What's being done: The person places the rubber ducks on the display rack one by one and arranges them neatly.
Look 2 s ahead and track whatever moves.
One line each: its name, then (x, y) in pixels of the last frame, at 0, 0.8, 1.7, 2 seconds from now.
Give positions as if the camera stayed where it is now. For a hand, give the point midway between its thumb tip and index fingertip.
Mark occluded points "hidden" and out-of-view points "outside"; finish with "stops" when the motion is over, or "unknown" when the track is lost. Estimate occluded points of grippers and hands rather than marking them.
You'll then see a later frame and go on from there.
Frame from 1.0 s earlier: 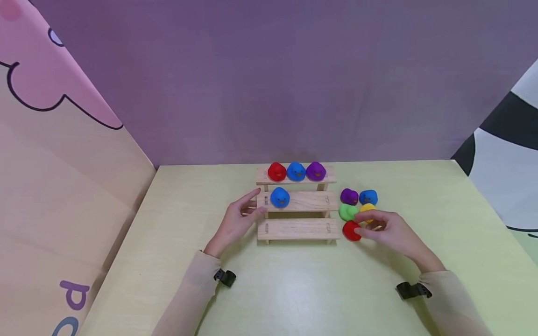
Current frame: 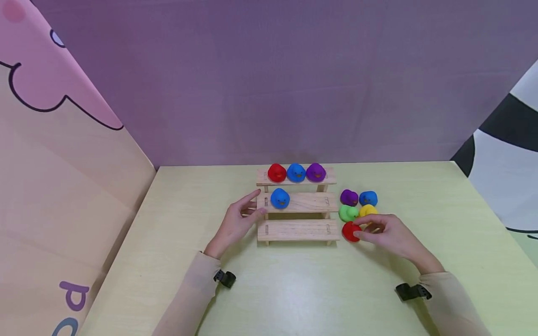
red rubber duck: (352, 231) (351, 226) (347, 215) (340, 209)
right hand: (362, 228) (363, 221) (355, 210) (351, 205)

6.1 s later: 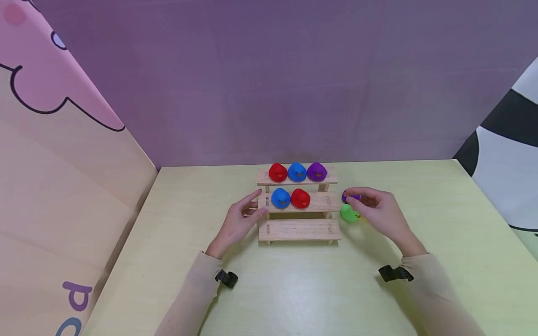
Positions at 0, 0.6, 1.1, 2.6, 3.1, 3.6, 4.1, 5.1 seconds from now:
yellow rubber duck: hidden (369, 214) (369, 214) (370, 213) (372, 213) (368, 208) (363, 204) (333, 198)
right hand: (353, 197) (371, 200) (379, 203) (379, 210) (381, 209) (378, 203) (372, 199) (344, 196)

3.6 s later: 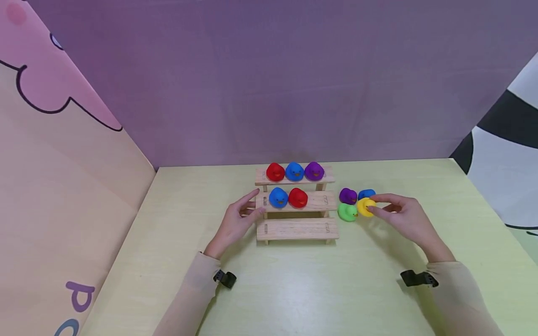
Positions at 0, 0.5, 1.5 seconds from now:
yellow rubber duck: (366, 207) (360, 203) (331, 198)
right hand: (375, 202) (369, 198) (341, 195)

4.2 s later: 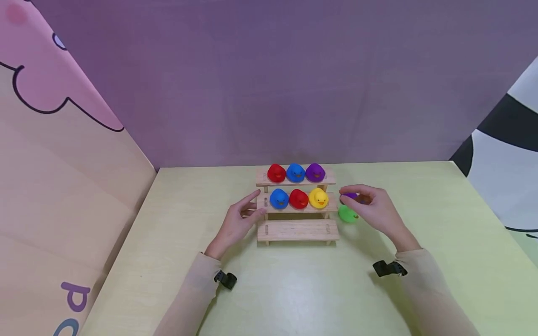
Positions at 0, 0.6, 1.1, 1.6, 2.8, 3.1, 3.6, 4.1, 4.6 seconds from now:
green rubber duck: (348, 214) (348, 214) (348, 214) (348, 214) (350, 213) (350, 212) (343, 220) (339, 222) (324, 225)
right hand: (348, 195) (359, 205) (359, 210) (359, 210) (358, 208) (359, 209) (353, 216) (349, 220) (334, 222)

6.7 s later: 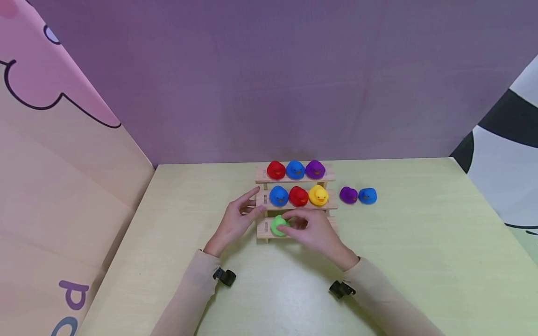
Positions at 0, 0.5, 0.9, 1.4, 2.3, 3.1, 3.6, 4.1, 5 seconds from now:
right hand: (289, 222) (287, 223) (287, 223) (296, 223) (328, 215) (360, 198) (377, 190) (379, 191) (373, 192)

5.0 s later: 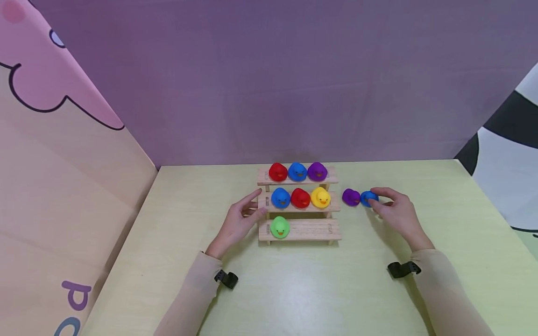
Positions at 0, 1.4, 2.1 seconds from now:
blue rubber duck: (369, 199) (367, 206) (366, 209)
right hand: (375, 194) (375, 199) (369, 203)

